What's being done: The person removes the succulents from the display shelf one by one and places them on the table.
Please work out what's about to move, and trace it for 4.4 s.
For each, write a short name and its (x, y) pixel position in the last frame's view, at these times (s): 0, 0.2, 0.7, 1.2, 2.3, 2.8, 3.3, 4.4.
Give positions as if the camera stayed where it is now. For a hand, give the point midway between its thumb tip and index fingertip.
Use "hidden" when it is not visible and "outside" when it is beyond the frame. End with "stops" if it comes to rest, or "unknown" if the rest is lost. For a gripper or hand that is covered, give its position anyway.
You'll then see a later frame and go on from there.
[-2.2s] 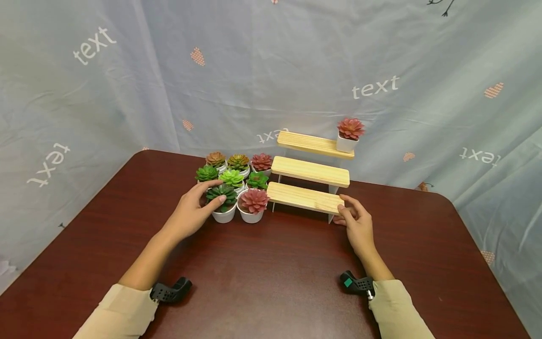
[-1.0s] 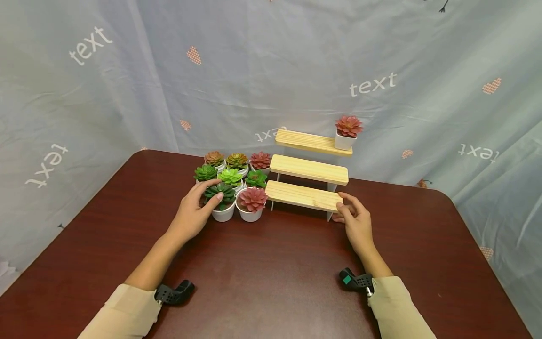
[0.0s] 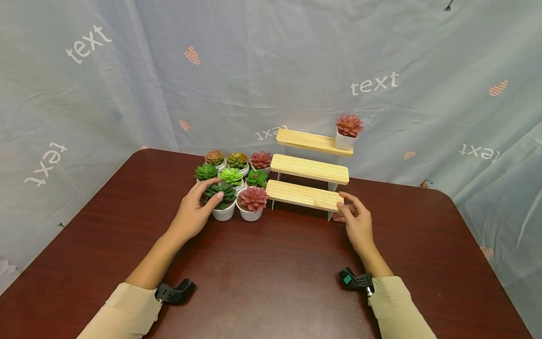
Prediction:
left hand: (212, 185) (212, 185) (212, 185) (212, 185) (213, 189) (217, 193) (200, 171) (338, 122)

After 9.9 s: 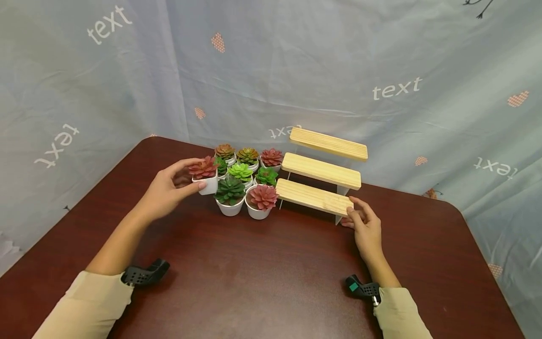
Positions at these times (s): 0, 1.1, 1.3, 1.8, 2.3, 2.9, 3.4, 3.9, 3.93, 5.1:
red succulent in square white pot: (204, 175) (206, 178) (207, 185) (209, 187) (213, 190) (214, 190) (215, 190) stops
left hand: (195, 172) (195, 175) (197, 179) (199, 183) (204, 189) stops

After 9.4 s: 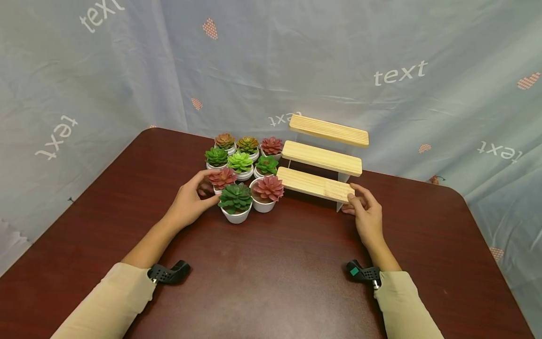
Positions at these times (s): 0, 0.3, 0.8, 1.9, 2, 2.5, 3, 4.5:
red succulent in square white pot: (222, 182) (222, 182) (223, 181) (223, 181) (223, 182) (221, 179) (214, 178) (206, 171)
left hand: (209, 183) (209, 184) (209, 184) (210, 183) (210, 183) (210, 181) (204, 178) (229, 200)

